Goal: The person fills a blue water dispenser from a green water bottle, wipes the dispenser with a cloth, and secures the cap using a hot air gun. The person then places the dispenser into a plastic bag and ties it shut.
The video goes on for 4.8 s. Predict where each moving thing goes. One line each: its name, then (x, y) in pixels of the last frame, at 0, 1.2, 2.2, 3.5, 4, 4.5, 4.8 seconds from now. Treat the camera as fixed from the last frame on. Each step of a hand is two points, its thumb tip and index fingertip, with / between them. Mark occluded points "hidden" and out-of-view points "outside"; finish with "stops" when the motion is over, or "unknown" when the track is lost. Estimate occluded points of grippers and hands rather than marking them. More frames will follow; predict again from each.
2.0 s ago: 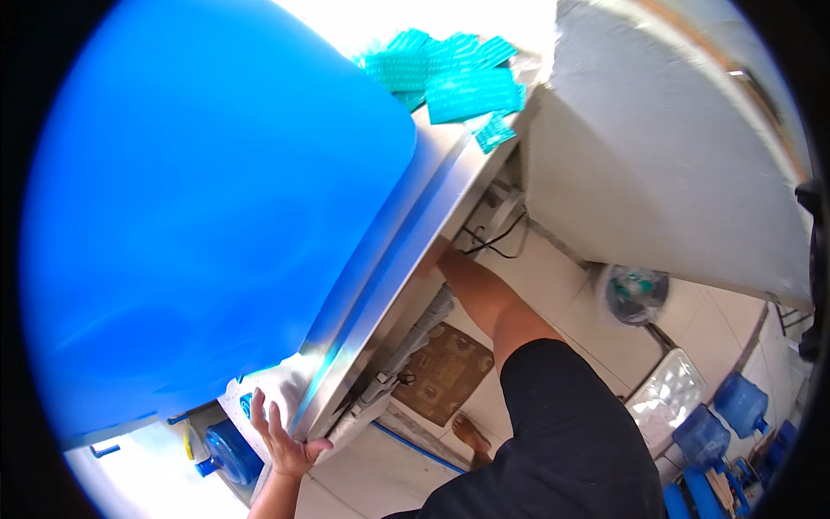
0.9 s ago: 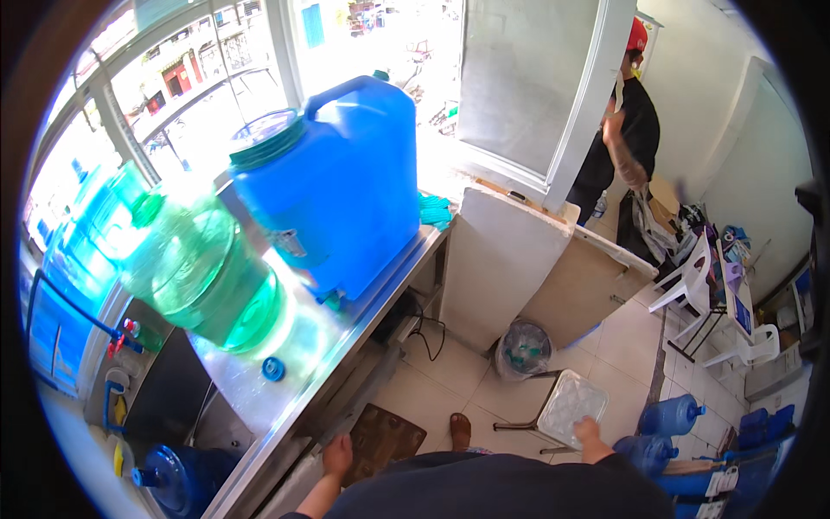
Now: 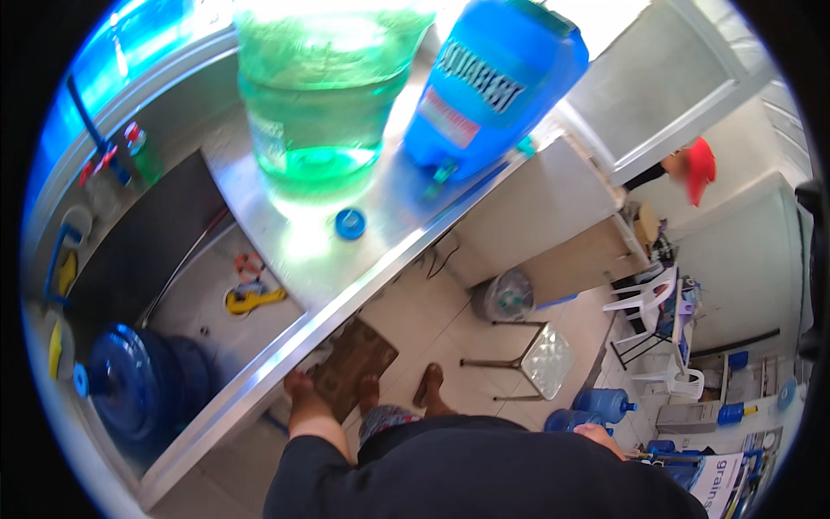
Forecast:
clear plastic bag: hidden (418, 339) (607, 343) (613, 318) (619, 311) (646, 331) (576, 298)
left hand: (285, 365)/(286, 364) (412, 312)/(430, 330) (617, 323)/(610, 321) (620, 356)/(617, 343) (617, 269)/(615, 270) (662, 272)/(656, 270) (599, 299)/(630, 256)
right hand: (575, 430)/(574, 430) (439, 366)/(449, 330) (637, 360)/(633, 355) (625, 331)/(619, 331) (629, 336)/(624, 337) (629, 363)/(652, 342) (618, 312)/(613, 302)

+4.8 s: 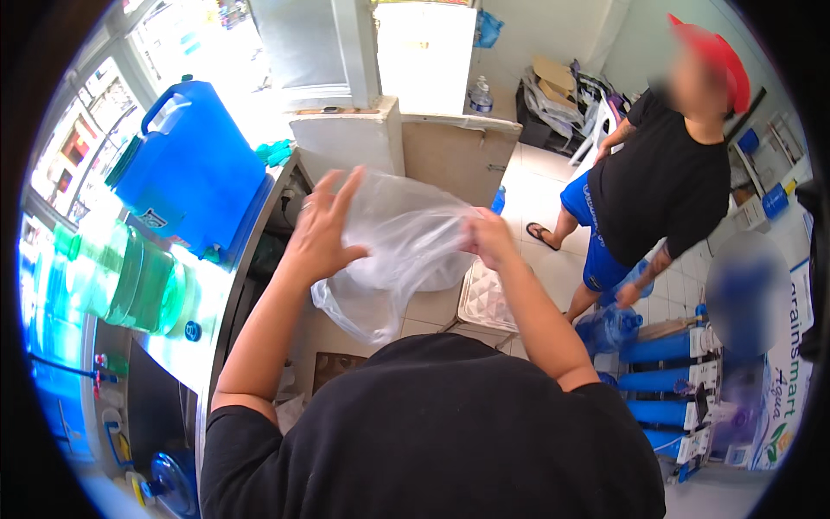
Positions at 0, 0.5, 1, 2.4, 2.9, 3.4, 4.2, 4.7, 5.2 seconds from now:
clear plastic bag: (396, 247) (375, 77) (413, 266) (381, 275) (414, 268) (429, 264) (396, 242) (370, 254) (366, 270)
left hand: (364, 252)/(351, 186) (192, 56)/(213, 43) (299, 247)/(299, 245) (279, 304)/(278, 307) (323, 321)/(317, 318) (336, 327)/(329, 322) (263, 259)/(270, 257) (258, 265)/(266, 260) (270, 243)/(290, 242)
right hand: (466, 219)/(461, 211) (592, 29)/(587, 21) (493, 191)/(487, 193) (490, 257)/(485, 231) (515, 228)/(520, 210) (534, 232)/(540, 211) (501, 260)/(506, 231) (498, 266)/(507, 231) (493, 266)/(499, 237)

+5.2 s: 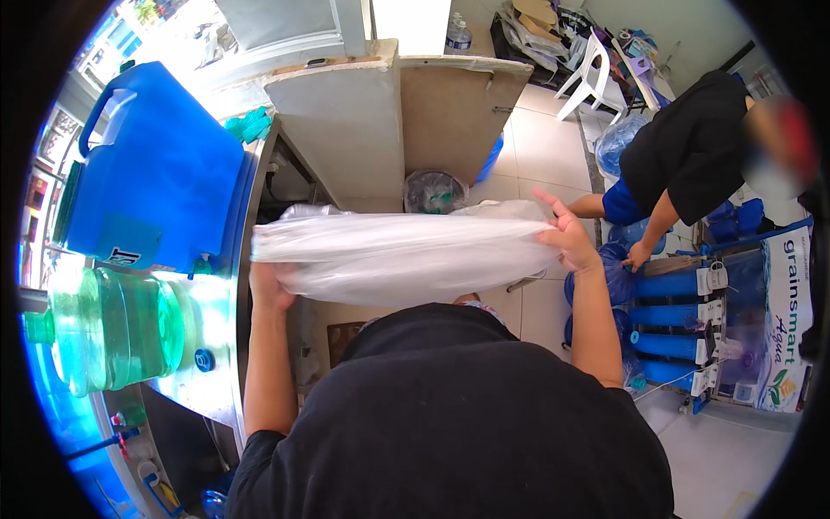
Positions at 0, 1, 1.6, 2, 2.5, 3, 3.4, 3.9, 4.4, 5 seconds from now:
blue water dispenser jug: (153, 175) (153, 175) (153, 175) (153, 175) (153, 175) (153, 175) (153, 175) (153, 175) (148, 179) (147, 159)
clear plastic bag: (405, 253) (471, 272) (468, 288) (476, 284) (475, 281) (478, 279) (481, 274) (484, 249) stops
left hand: (271, 237)/(294, 229) (427, 216)/(429, 205) (440, 239)/(439, 238) (444, 256)/(444, 243) (476, 235)/(481, 215) (464, 249)/(471, 222) (477, 290)/(480, 273) (387, 242)/(371, 230) (192, 227)/(145, 271) (141, 203)/(130, 235)
right hand: (536, 227)/(536, 193) (548, 277)/(553, 260) (525, 290)/(530, 277) (517, 284)/(519, 270) (519, 249)/(530, 237) (512, 265)/(525, 246) (504, 284)/(506, 273) (451, 180)/(447, 169) (106, 118)/(91, 123) (100, 138)/(106, 128)

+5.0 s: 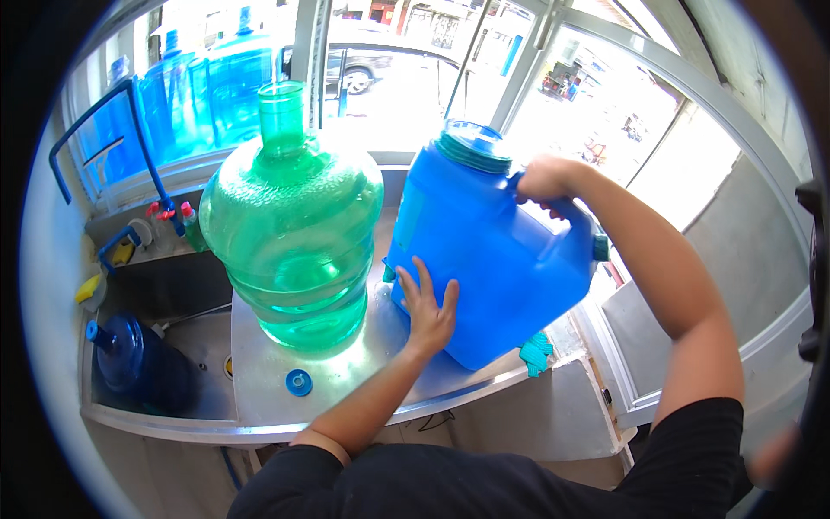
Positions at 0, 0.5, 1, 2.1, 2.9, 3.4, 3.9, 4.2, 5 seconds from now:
blue water dispenser jug: (490, 253) (505, 268) (531, 290) outside outside outside stops
left hand: (452, 279)/(406, 254) (410, 293)/(399, 284) (388, 282)/(431, 285) outside outside (475, 507)/(459, 505) (478, 507)/(466, 500) (484, 514)/(474, 506) outside/(546, 518)
right hand: (521, 197)/(532, 203) (529, 212)/(537, 216) (612, 333)/(610, 332) outside outside outside outside outside outside

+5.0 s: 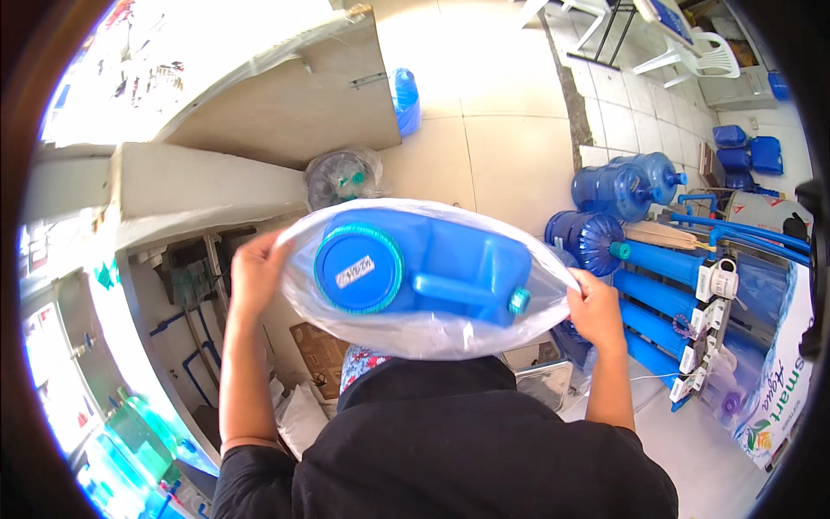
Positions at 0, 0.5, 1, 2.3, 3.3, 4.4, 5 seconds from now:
clear plastic bag: (421, 279) (420, 225) (437, 194) (392, 200) (400, 205) (403, 201) (393, 208)
left hand: (288, 241)/(289, 233) (208, 336)/(185, 311) (458, 327)/(468, 301) (439, 302)/(424, 290) (376, 227)/(369, 226) (410, 170)/(407, 170) (358, 193)/(402, 168)
right hand: (572, 291)/(567, 271) (611, 347)/(592, 325) (512, 310)/(504, 282) (428, 196)/(426, 188) (450, 177)/(440, 171) (489, 104)/(493, 122) (415, 216)/(407, 214)

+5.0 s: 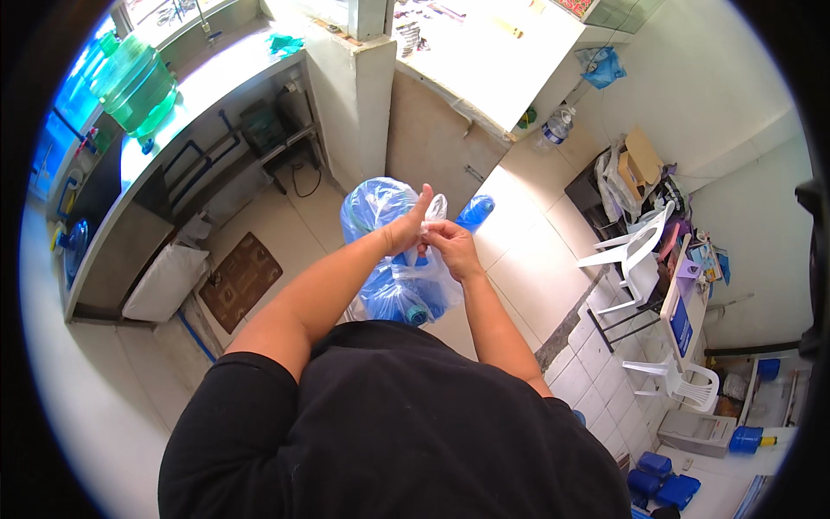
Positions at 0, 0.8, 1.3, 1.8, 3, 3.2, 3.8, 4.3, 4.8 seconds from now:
left hand: (426, 186)/(442, 216) (427, 262)/(427, 248) (352, 258)/(344, 260) (429, 247)/(424, 207) (415, 244)/(410, 236) (417, 254)/(414, 249) (416, 242)/(402, 216) (410, 240)/(407, 223) (409, 255)/(408, 246)
right hand: (425, 231)/(423, 227) (438, 239)/(430, 250) (430, 256)/(432, 257) (447, 241)/(439, 249) (434, 253)/(435, 248) (428, 248)/(429, 240) (418, 241)/(421, 245) (412, 249)/(411, 244) (415, 243)/(415, 249)

